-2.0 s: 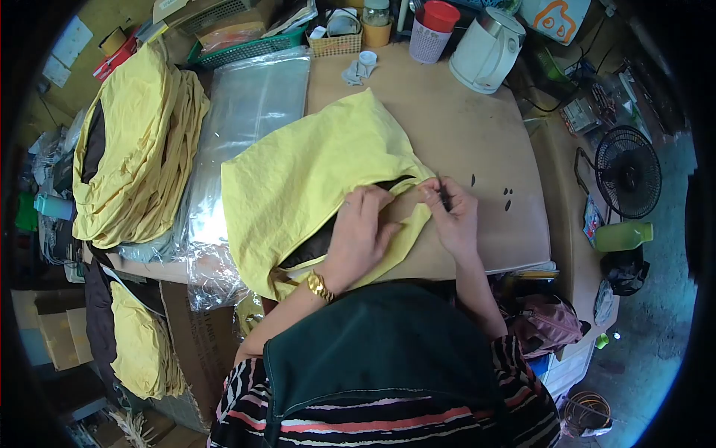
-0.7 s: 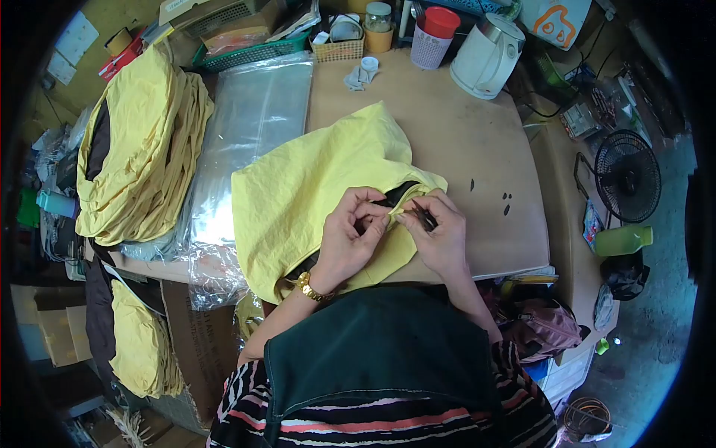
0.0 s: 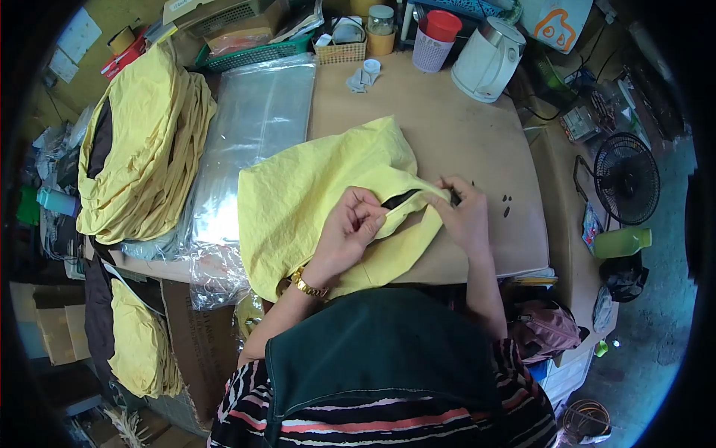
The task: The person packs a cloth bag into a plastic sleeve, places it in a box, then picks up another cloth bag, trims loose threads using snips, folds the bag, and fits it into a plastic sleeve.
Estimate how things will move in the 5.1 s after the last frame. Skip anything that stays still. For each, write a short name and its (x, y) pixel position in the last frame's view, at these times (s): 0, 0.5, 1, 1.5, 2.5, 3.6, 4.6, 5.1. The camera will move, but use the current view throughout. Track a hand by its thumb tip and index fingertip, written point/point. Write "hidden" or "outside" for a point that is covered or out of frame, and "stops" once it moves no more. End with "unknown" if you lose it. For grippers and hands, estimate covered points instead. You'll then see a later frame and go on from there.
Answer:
yellow cloth shoulder bag: (327, 190) (369, 165) (370, 162) (365, 164) (375, 159) (380, 160) (377, 160) (376, 155)
black thread snips: (454, 197) (477, 175) (396, 217) (373, 224) (375, 211) (383, 207) (418, 239) (454, 283)
left hand: (385, 222)/(377, 207) (288, 248)/(287, 245) (361, 244)/(358, 239) (322, 242)/(321, 234) (336, 236)/(340, 224) (248, 202)/(260, 227) (335, 228)/(319, 213) (325, 223)/(317, 225)
right hand: (434, 188)/(446, 187) (473, 169)/(480, 163) (384, 215)/(385, 212) (370, 221)/(373, 216) (378, 215)/(383, 207) (376, 215)/(383, 207) (406, 240)/(415, 234) (439, 291)/(437, 289)

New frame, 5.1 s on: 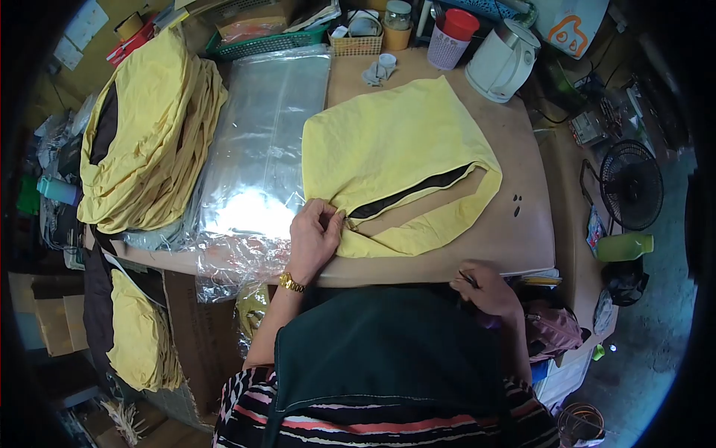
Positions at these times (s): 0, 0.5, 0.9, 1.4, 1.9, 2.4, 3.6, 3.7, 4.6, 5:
yellow cloth shoulder bag: (394, 149) (392, 157) (404, 156) (362, 180) (360, 181) (410, 34) (391, 174) (390, 174) (403, 189) (391, 182)
black thread snips: (469, 279) (381, 230) (382, 244) (515, 176) (439, 97) stops
left hand: (340, 215)/(332, 217) (346, 224)/(338, 230) (356, 236)/(347, 239) (260, 219)/(246, 201) (273, 131)/(274, 133) (221, 128)/(224, 124) (300, 187)/(296, 177) (311, 190)/(309, 182) (315, 198)/(312, 192) (376, 182)/(362, 180)
right hand: (453, 287)/(450, 285) (370, 236)/(377, 225) (374, 241)/(374, 231) (483, 188)/(483, 178) (422, 119)/(424, 117) (573, 132)/(568, 124) (483, 174)/(478, 172) (484, 174)/(479, 171) (506, 169)/(495, 177) (477, 174)/(466, 184)

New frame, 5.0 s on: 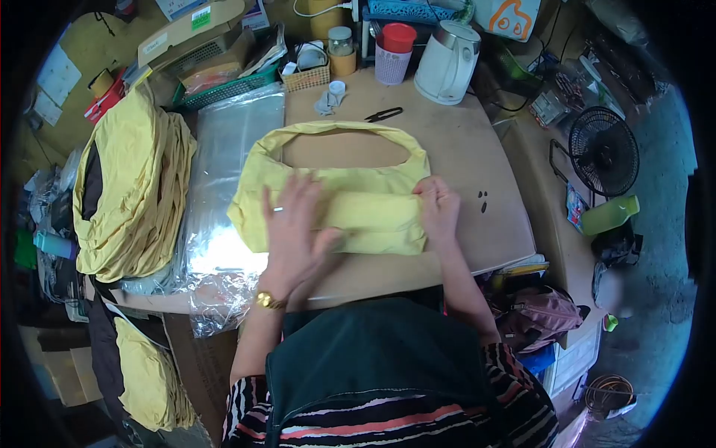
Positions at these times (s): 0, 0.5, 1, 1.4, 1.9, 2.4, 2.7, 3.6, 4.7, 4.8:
yellow cloth shoulder bag: (341, 205) (320, 213) (325, 208) (328, 210) (328, 208) (322, 210) (331, 210) (357, 209) (337, 219) (337, 220)
left hand: (323, 208)/(311, 208) (385, 219)/(380, 212) (387, 211)/(387, 209) (396, 209)/(391, 209) (391, 201)/(384, 204) (392, 198)/(389, 194) (398, 194)/(398, 191) (347, 247)/(334, 223) (286, 254)/(280, 245) (289, 254)/(284, 245)
right hand: (427, 180)/(419, 192) (403, 195)/(400, 203) (408, 200)/(415, 202) (409, 208)/(416, 204) (413, 204)/(416, 206) (431, 214)/(435, 225) (413, 236)/(413, 242) (444, 189)/(443, 191) (451, 175)/(443, 193) (449, 176)/(441, 193)

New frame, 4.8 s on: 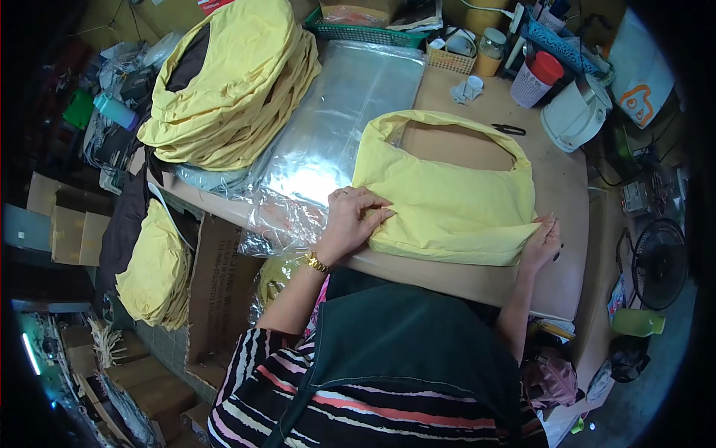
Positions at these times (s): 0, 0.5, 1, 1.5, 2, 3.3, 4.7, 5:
yellow cloth shoulder bag: (445, 204) (450, 210) (468, 213) (460, 212) (468, 208) (457, 214) (454, 210) (487, 212)
left hand: (386, 214)/(383, 203) (387, 165)/(379, 162) (380, 253)/(375, 248) (407, 238)/(407, 240) (406, 205)/(413, 214) (379, 174)/(378, 179) (543, 227)/(535, 209) (559, 238)/(548, 226)
right hand: (551, 215)/(537, 226) (552, 211)/(548, 219) (396, 210)/(408, 211) (454, 152)/(461, 159) (450, 156)/(461, 173) (528, 212)/(529, 230) (525, 266)/(530, 269) (532, 265)/(532, 261)

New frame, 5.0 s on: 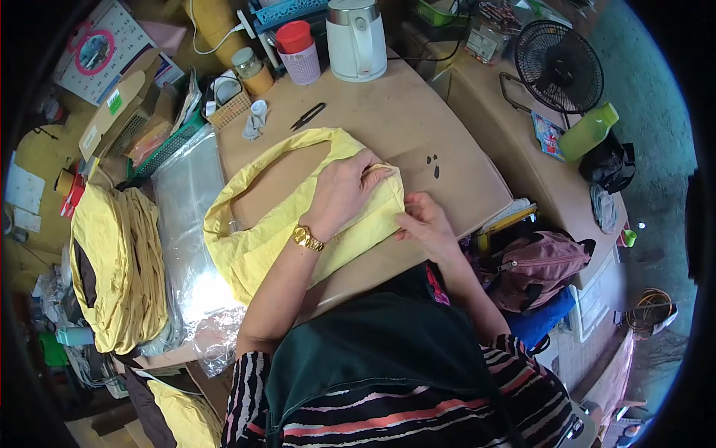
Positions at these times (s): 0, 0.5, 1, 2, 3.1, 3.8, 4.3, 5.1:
left hand: (389, 174)/(371, 174) (379, 214)/(367, 194) (249, 281)/(248, 276) (281, 282)/(278, 280) (317, 254)/(290, 219) (271, 277)/(236, 256) (259, 257)/(237, 237) (300, 258)/(259, 234)
right hand: (399, 213)/(403, 205) (388, 199)/(385, 167) (395, 208)/(387, 208) (412, 221)/(410, 221) (351, 236)/(342, 191) unknown

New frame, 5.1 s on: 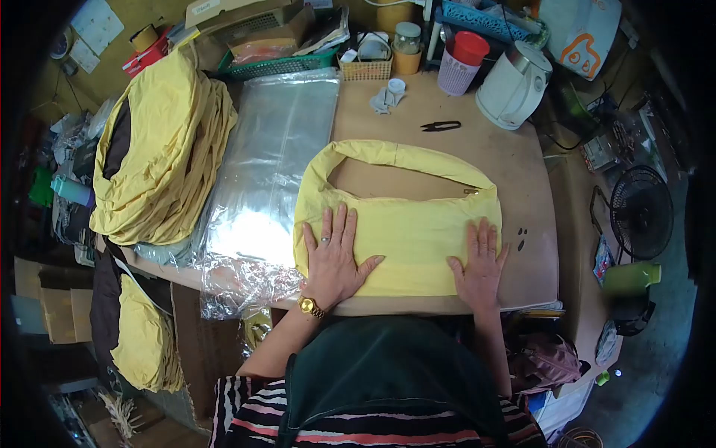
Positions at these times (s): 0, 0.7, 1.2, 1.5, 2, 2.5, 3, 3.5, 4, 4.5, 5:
yellow cloth shoulder bag: (401, 237) (396, 238) (392, 235) (396, 234) (390, 232) (387, 235) (391, 229) (394, 233) (391, 221) (386, 219) (374, 226)
black thread snips: (441, 125) (441, 125) (441, 125) (436, 124) (396, 200) (382, 202) (460, 133) (463, 128) stops
right hand: (443, 262)/(466, 226) (372, 202)/(374, 196) (416, 114)/(416, 112) (438, 128)/(441, 120) (392, 204)/(397, 185) (380, 208)/(389, 197) (458, 141)/(464, 126) (477, 214)/(497, 191) (494, 179)/(472, 168) (456, 202)/(441, 218) (319, 154)/(329, 156)

